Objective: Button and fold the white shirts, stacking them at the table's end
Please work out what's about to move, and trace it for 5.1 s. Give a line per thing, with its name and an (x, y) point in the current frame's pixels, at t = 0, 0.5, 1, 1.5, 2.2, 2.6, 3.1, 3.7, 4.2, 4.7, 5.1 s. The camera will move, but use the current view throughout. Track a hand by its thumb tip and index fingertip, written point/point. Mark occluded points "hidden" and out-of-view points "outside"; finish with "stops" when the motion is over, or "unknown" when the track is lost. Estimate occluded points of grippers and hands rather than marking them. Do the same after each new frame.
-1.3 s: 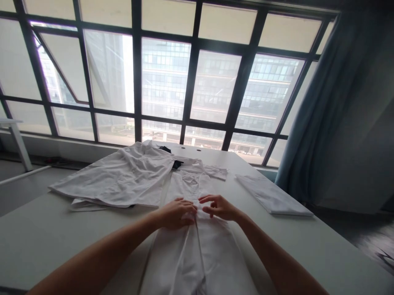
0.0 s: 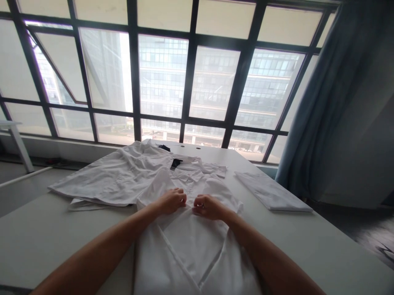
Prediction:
white button-up shirt: (192, 229) (206, 223) (200, 223) (191, 228) stops
left hand: (187, 204)/(185, 205) (89, 151)/(91, 148) (189, 203)/(188, 201) (175, 195)/(169, 199) (189, 218)/(197, 218) (190, 205)/(188, 200) (188, 201)/(189, 199) (190, 204)/(188, 207) (189, 207)/(186, 210) (173, 194)/(171, 199) (189, 203)/(180, 212)
right hand: (194, 210)/(194, 210) (267, 174)/(266, 173) (202, 210)/(198, 204) (201, 211)/(203, 210) (194, 205)/(195, 207) (193, 201)/(195, 202) (197, 210)/(199, 210) (192, 202)/(196, 210) (193, 205)/(195, 209) (213, 210)/(217, 216) (199, 197)/(198, 201)

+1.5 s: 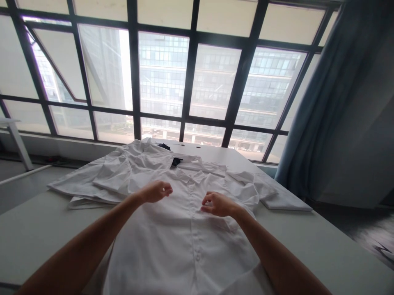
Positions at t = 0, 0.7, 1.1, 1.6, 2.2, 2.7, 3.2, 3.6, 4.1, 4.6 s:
left hand: (175, 193)/(169, 197) (189, 215)/(198, 215) (191, 203)/(188, 197) (189, 199)/(189, 196) (190, 202)/(188, 204) (190, 205)/(186, 208) (173, 192)/(171, 196) (189, 200)/(181, 209) (176, 193)/(176, 192) (178, 190)/(177, 191)
right hand: (202, 208)/(203, 207) (194, 203)/(195, 205) (194, 199)/(196, 200) (197, 208)/(200, 207) (193, 200)/(196, 208) (193, 202)/(195, 207) (213, 208)/(217, 214) (199, 195)/(198, 199) (196, 205)/(196, 190) (196, 196)/(195, 191)

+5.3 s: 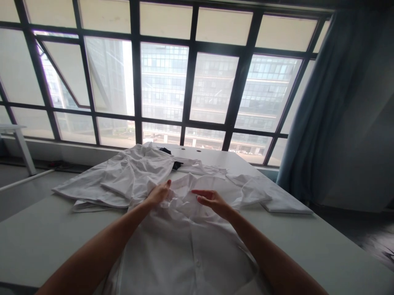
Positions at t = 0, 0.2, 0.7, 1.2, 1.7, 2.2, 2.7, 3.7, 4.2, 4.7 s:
white button-up shirt: (191, 231) (191, 232) (191, 233) (190, 235) (191, 235) (190, 232) (189, 232) (188, 226) (116, 202) (123, 165)
left hand: (171, 182)/(171, 189) (173, 188)/(171, 189) (172, 190)/(169, 186) (175, 200)/(171, 194) (171, 195)/(166, 192) (177, 191)/(172, 190) (176, 179)/(172, 162) (148, 168)/(151, 165) unknown
right hand: (197, 198)/(191, 195) (197, 197)/(194, 200) (203, 191)/(205, 190) (209, 197)/(209, 197) (212, 196)/(215, 196) (206, 188)/(210, 202) (210, 182)/(202, 179) (233, 184)/(238, 189) (212, 220)/(213, 219) (206, 154)/(206, 143)

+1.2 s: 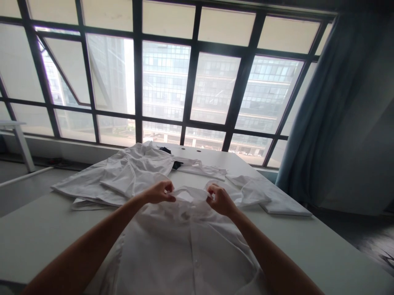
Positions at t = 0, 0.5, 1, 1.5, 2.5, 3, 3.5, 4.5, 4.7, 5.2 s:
white button-up shirt: (190, 234) (190, 234) (190, 232) (188, 231) (187, 225) (115, 201) (123, 163) (119, 177) stops
white button-up shirt: (284, 203) (284, 203) (284, 203) (284, 203) (284, 203) (284, 203) (284, 203) (264, 191) (234, 199) (191, 206)
left hand: (175, 199)/(171, 193) (170, 194)/(166, 191) (176, 190)/(171, 189) (176, 178)/(172, 161) (148, 167)/(151, 164) unknown
right hand: (208, 197)/(209, 197) (212, 196)/(215, 197) (206, 188)/(210, 202) (210, 182)/(202, 179) (233, 184)/(237, 189) (211, 220)/(213, 220) (206, 153)/(207, 143) (241, 190)/(246, 194) (214, 201)/(217, 202) (214, 197)/(214, 202)

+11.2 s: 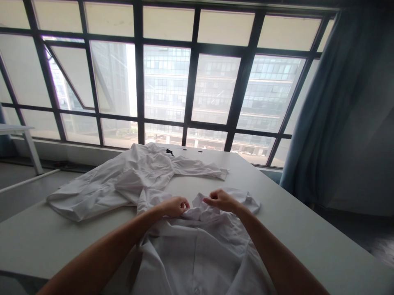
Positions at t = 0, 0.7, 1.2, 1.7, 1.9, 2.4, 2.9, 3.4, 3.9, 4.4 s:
white button-up shirt: (196, 238) (195, 235) (195, 235) (194, 232) (194, 234) (196, 237) (196, 236) (196, 235) (192, 230) (193, 236)
left hand: (186, 210)/(188, 209) (178, 194)/(181, 185) (181, 198)/(174, 196) (179, 185)/(180, 181) (183, 201)/(187, 189) (193, 216)/(195, 216) (194, 207)/(193, 208) (189, 203)/(192, 206) (180, 186)/(179, 189) (191, 211)/(187, 212)
right hand: (203, 199)/(216, 204) (215, 187)/(214, 186) (213, 186)/(213, 194) (199, 189)/(196, 189) (196, 199)/(194, 197) (196, 200)/(200, 204) (198, 202)/(198, 205) (197, 203)/(197, 207) (199, 192)/(203, 200) (194, 210)/(193, 215)

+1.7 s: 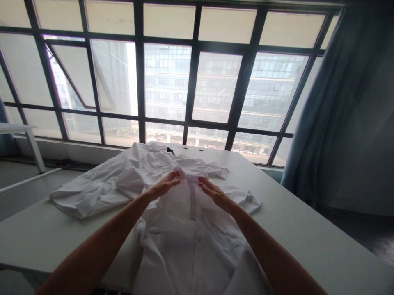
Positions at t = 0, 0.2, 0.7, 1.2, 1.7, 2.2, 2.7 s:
left hand: (180, 183)/(181, 180) (184, 199)/(187, 187) (193, 214)/(196, 214) (194, 205)/(193, 206) (190, 201)/(192, 204) (181, 184)/(180, 187) (192, 209)/(187, 210)
right hand: (200, 188)/(197, 187) (196, 198)/(194, 195) (196, 198)/(201, 203) (199, 200)/(198, 204) (198, 201)/(197, 205) (200, 190)/(203, 198) (194, 208)/(193, 213)

